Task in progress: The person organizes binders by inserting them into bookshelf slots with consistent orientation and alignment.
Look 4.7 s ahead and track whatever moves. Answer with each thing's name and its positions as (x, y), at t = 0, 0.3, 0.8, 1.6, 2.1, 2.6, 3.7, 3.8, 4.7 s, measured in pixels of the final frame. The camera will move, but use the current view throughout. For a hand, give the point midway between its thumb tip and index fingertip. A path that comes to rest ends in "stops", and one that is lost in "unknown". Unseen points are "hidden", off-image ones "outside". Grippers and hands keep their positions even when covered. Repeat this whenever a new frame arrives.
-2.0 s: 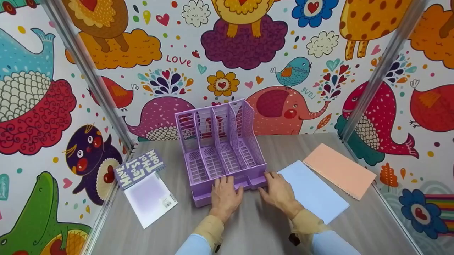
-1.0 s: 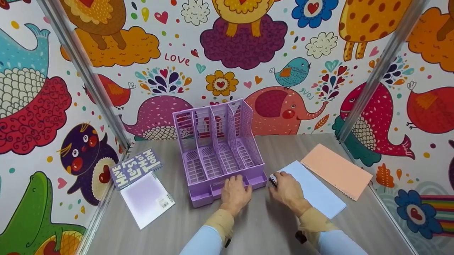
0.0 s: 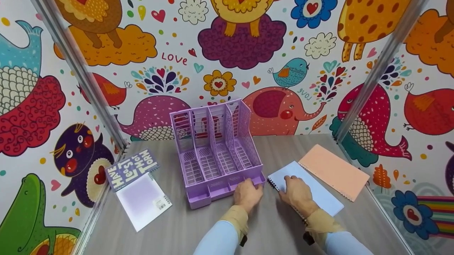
left hand: (257, 189) (261, 192) (269, 191) (275, 185) (277, 181) (280, 179) (280, 175) (280, 175) (291, 172)
right hand: (283, 190) (285, 194) (287, 197) (293, 208) (295, 210) (296, 210) (297, 207) (296, 206) (294, 192)

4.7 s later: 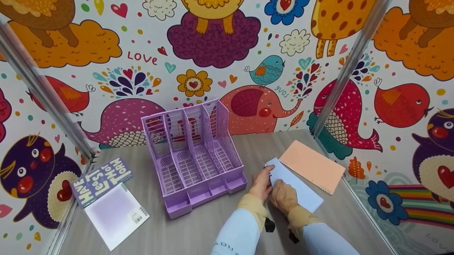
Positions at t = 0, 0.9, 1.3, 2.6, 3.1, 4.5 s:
light blue spiral notebook: (294, 186) (292, 173) (288, 162) (273, 143) (267, 140) (235, 129)
left hand: (272, 172) (278, 166) (278, 162) (248, 163) (219, 170) (167, 186)
right hand: (276, 191) (283, 184) (284, 176) (274, 163) (267, 158) (240, 139)

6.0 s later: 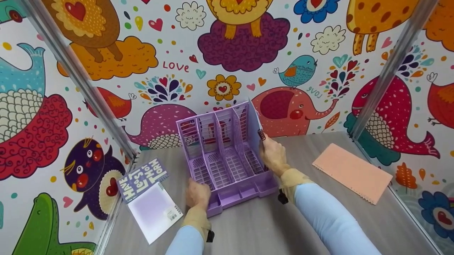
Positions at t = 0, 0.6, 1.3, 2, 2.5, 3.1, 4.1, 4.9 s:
left hand: (196, 186) (197, 187) (197, 185) (197, 186) (197, 185) (195, 181) (196, 178) (224, 166)
right hand: (261, 143) (267, 152) (266, 160) (265, 160) (265, 159) (267, 162) (268, 167) (275, 170)

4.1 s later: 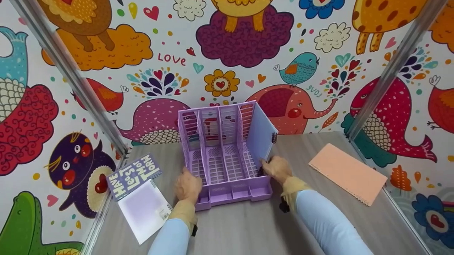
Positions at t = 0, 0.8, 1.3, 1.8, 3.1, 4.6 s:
left hand: (191, 176) (220, 165) (241, 163) (263, 170) (293, 194) (294, 196)
right hand: (265, 166) (272, 169) (292, 166) (308, 164) (314, 172) (314, 177)

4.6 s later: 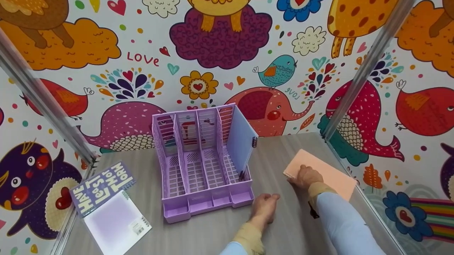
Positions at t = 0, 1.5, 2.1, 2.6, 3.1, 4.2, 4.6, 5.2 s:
peach spiral notebook: (321, 176) (313, 166) (304, 161) (295, 164) (293, 165) (284, 157) (284, 160) (263, 157)
left hand: (275, 199) (284, 202) (292, 199) (292, 199) (293, 200) (289, 194) (287, 195) (263, 192)
right hand: (294, 179) (291, 161) (291, 153) (288, 149) (287, 156) (285, 169) (286, 178) (268, 171)

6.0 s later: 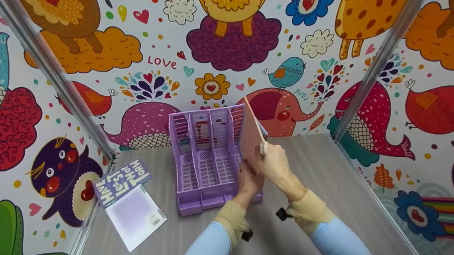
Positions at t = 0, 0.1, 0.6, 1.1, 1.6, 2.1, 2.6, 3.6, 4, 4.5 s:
left hand: (253, 167) (251, 166) (240, 167) (191, 169) (181, 185) (182, 189) (181, 189) (182, 188) (173, 185) (148, 200)
right hand: (258, 151) (257, 150) (256, 146) (255, 144) (248, 143) (248, 150) (248, 153) (254, 171) (258, 171) (256, 175)

